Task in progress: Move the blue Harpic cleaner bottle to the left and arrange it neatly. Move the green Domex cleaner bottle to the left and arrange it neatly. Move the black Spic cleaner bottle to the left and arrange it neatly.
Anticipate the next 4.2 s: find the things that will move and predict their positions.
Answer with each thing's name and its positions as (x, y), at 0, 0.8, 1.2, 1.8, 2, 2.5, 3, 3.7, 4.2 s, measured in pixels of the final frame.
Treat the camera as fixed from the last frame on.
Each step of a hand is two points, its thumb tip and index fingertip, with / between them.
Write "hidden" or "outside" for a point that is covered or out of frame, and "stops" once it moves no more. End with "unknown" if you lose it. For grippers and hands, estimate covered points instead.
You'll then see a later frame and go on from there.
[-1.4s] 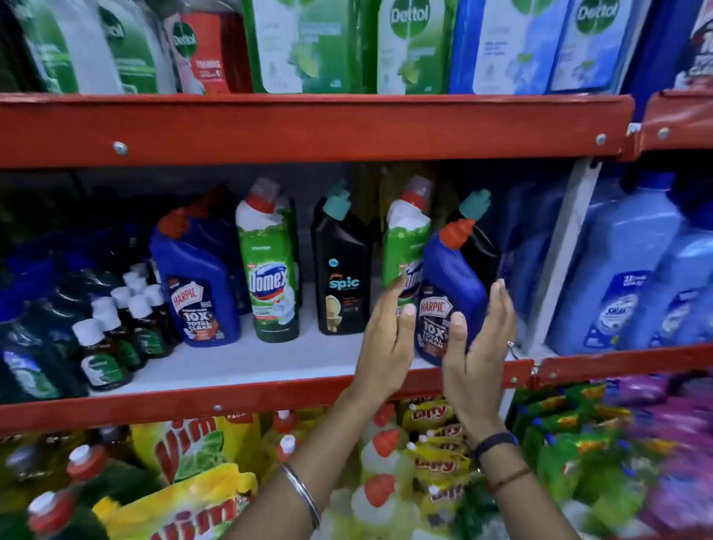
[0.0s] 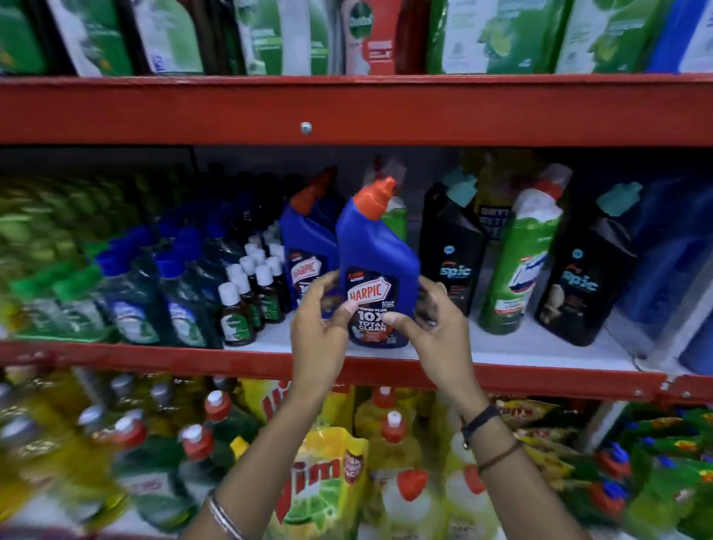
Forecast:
blue Harpic cleaner bottle: (377, 273) (307, 280) stops
green Domex cleaner bottle: (521, 256) (521, 256) (521, 256) (526, 251) (525, 250) (504, 260) (397, 260) (384, 260) (385, 262)
left hand: (351, 298)/(343, 268) (283, 302)/(277, 280) (341, 305)/(336, 282) (510, 296)/(496, 261) (510, 298)/(497, 264) (483, 301)/(465, 266) (380, 298)/(364, 264) (369, 298)/(356, 265) (517, 302)/(513, 270)
right hand: (385, 316)/(404, 277) (310, 314)/(330, 283) (419, 287)/(428, 271) (533, 288)/(533, 271) (529, 290)/(526, 274) (506, 299)/(513, 279) (400, 300)/(412, 279) (393, 297)/(403, 280) (560, 303)/(575, 281)

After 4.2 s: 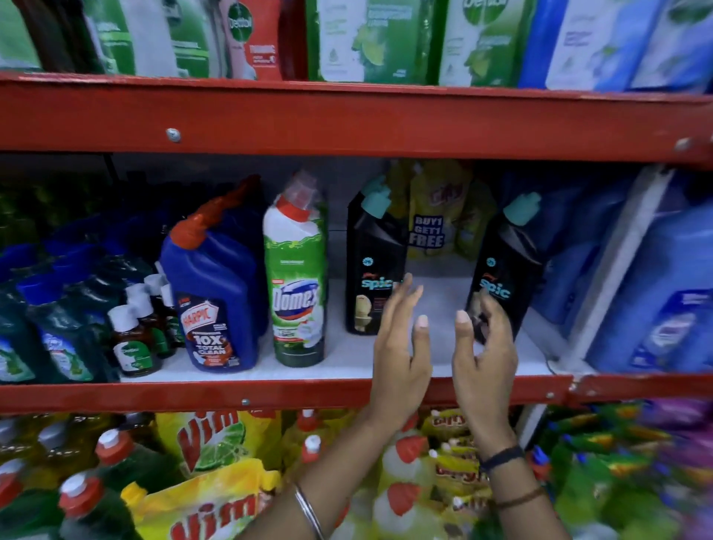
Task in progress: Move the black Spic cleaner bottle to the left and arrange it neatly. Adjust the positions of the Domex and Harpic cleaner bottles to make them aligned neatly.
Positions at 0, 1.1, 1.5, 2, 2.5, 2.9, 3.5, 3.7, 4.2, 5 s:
green Domex cleaner bottle: (296, 278) (296, 278) (296, 278) (296, 278) (296, 278) (296, 278) (290, 278) (290, 279) (287, 284) (276, 284)
black Spic cleaner bottle: (505, 276) (463, 272) (392, 278) (376, 287) stops
left hand: (424, 315)/(421, 281) (432, 285)/(431, 268) (367, 297)/(364, 267) (363, 304)/(361, 269) (334, 305)/(345, 272) (333, 311)/(347, 274) (244, 316)/(264, 274) (239, 315)/(264, 274) (224, 322)/(257, 278) (118, 319)/(159, 282)
right hand: (464, 313)/(481, 291) (469, 309)/(487, 280) (401, 317)/(415, 281) (385, 321)/(395, 287) (436, 301)/(405, 292) (436, 304)/(407, 294) (316, 327)/(323, 288) (314, 313)/(308, 284) (322, 316)/(315, 287) (223, 327)/(247, 298)

